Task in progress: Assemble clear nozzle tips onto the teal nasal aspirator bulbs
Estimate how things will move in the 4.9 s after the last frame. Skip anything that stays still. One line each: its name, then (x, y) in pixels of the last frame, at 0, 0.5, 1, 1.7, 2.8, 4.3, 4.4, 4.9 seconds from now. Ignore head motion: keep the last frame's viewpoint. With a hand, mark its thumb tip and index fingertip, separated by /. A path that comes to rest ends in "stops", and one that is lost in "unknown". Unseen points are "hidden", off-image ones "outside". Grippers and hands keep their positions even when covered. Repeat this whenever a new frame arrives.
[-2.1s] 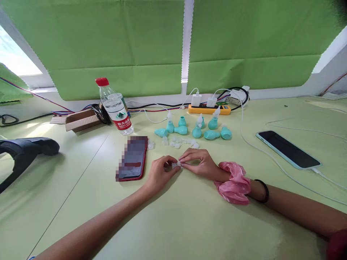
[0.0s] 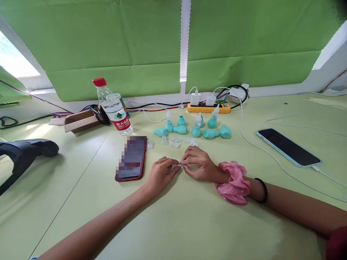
teal aspirator bulb: (210, 134) (210, 134) (210, 134) (208, 136) (193, 165) (170, 170) (170, 170) (172, 172)
clear nozzle tip: hidden hidden hidden (199, 152) hidden (199, 150) (197, 149) (190, 165)
left hand: (180, 168)/(180, 167) (180, 169)/(181, 168) (180, 169)/(183, 166) (181, 171)/(185, 164) (179, 164)/(179, 160) (177, 167)/(179, 164) (176, 167)/(182, 163) (185, 174)/(185, 169)
right hand: (184, 164)/(181, 167) (185, 164)/(179, 165) (185, 162)/(181, 163) (208, 140)/(206, 133) (190, 168)/(187, 166) (196, 152)/(200, 150) (197, 152)/(200, 151) (192, 171)/(186, 167)

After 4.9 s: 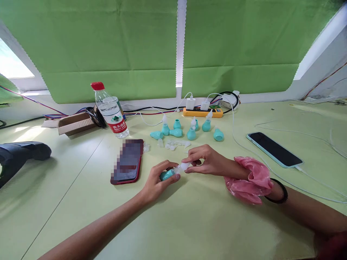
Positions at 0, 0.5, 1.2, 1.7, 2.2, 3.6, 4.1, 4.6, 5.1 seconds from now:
teal aspirator bulb: (168, 174) (170, 178) (178, 178) (206, 138) stops
clear plastic connector: (177, 170) (179, 173) (185, 166) (207, 130) stops
clear nozzle tip: (185, 166) (185, 169) (190, 159) (209, 124) (211, 126) stops
left hand: (180, 175)/(180, 171) (180, 179)/(182, 171) (177, 176)/(181, 159) (168, 155)/(171, 147) (174, 145)/(179, 141) (181, 166)/(181, 160) (181, 167)/(181, 160) (180, 167)/(182, 161) (188, 170)/(184, 157)
right hand: (186, 172)/(181, 168) (186, 176)/(180, 172) (189, 163)/(190, 161) (204, 127)/(212, 126) (196, 158)/(195, 160) (186, 162)/(183, 160) (185, 164)/(181, 160) (186, 166)/(180, 164) (186, 167)/(184, 162)

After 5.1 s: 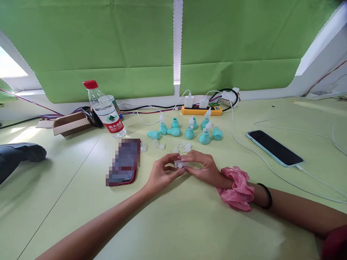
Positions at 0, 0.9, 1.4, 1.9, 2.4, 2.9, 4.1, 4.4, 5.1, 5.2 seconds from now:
teal aspirator bulb: (174, 131) (174, 131) (174, 131) (174, 131) (174, 131) (169, 134) (187, 153) (190, 158) (190, 163) (190, 164)
clear plastic connector: (181, 164) (180, 164) (180, 167) (181, 165) (177, 164) (169, 159) (169, 157) (172, 159) (177, 165) (177, 166)
left hand: (185, 171)/(181, 157) (183, 172)/(182, 161) (185, 172)/(184, 164) (184, 169)/(183, 160) (184, 168)/(182, 161) (177, 160)/(174, 157) (174, 159)/(172, 155) (176, 158)/(177, 158) (181, 169)/(182, 164) (182, 170)/(182, 166)
right hand: (183, 168)/(180, 163) (185, 167)/(181, 163) (185, 170)/(182, 167) (228, 112)/(226, 110) (198, 116)/(192, 112) (175, 137)/(173, 137) (187, 158)/(187, 145) (191, 165)/(185, 155) (180, 175)/(180, 164) (181, 178)/(180, 166)

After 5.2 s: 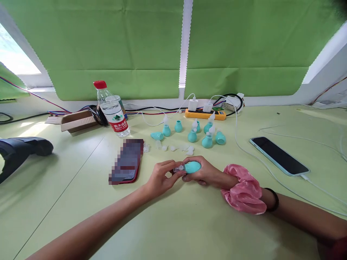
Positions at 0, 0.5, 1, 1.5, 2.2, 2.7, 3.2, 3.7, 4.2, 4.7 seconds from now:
teal aspirator bulb: (192, 167) (193, 174) (193, 171) (196, 167) (195, 169) (195, 169) (204, 161) (213, 152) stops
clear plastic connector: (179, 168) (179, 168) (180, 164) (182, 163) (182, 165) (182, 164) (194, 157) (206, 151) (218, 144) (218, 144)
clear nozzle tip: (165, 148) (167, 151) (170, 154) (173, 159) (174, 162) (175, 161) (190, 154) (205, 147) (221, 141) (221, 141)
left hand: (184, 173)/(185, 168) (166, 152)/(170, 140) (165, 158)/(168, 147) (174, 160)/(175, 156) (177, 165)/(177, 161) (178, 163)/(177, 159) (175, 165)/(180, 150) (176, 167)/(178, 152) (175, 167)/(180, 153) (178, 167)/(183, 162)
right hand: (183, 180)/(182, 168) (183, 176)/(183, 177) (184, 171)/(187, 173) (184, 170)/(185, 169) (183, 173)/(186, 173) (184, 168)/(188, 173) unknown

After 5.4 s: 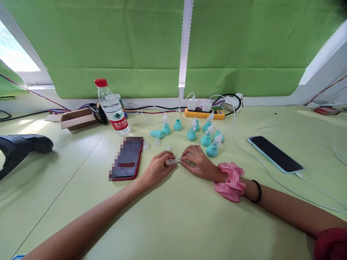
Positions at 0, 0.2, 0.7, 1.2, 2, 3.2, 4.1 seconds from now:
clear plastic connector: (172, 162) (175, 161) (176, 161) (177, 161) (176, 161) (177, 161) (179, 165)
left hand: (175, 164)/(176, 160) (176, 166)/(177, 159) (176, 164)/(180, 160) (177, 164)/(179, 160) (176, 164)/(177, 161) (177, 164)/(178, 162) (181, 169)/(181, 164)

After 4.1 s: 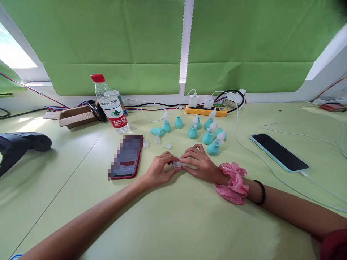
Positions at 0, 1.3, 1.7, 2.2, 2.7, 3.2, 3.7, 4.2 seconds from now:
teal aspirator bulb: (157, 131) (167, 166) (167, 167) (169, 171) (173, 177) (166, 173) (161, 171) (160, 168)
clear plastic connector: (179, 164) (187, 151) (183, 161) (184, 166) (185, 171) (179, 166) (174, 164) (172, 163)
clear nozzle tip: (169, 146) (169, 146) (169, 146) (169, 146) (169, 146) (169, 146) (168, 145) (180, 156)
left hand: (182, 168)/(182, 163) (169, 174)/(166, 161) (179, 170)/(177, 164) (180, 174)/(178, 167) (180, 178)/(180, 171) (179, 173)/(177, 167) (176, 170)/(173, 170) (176, 168)/(172, 167)
right hand: (182, 165)/(180, 164) (186, 157)/(187, 153) (183, 165)/(181, 160) (184, 174)/(180, 168) (183, 177)/(184, 180) (167, 146)/(170, 149) (165, 148)/(163, 143) (180, 160)/(180, 158)

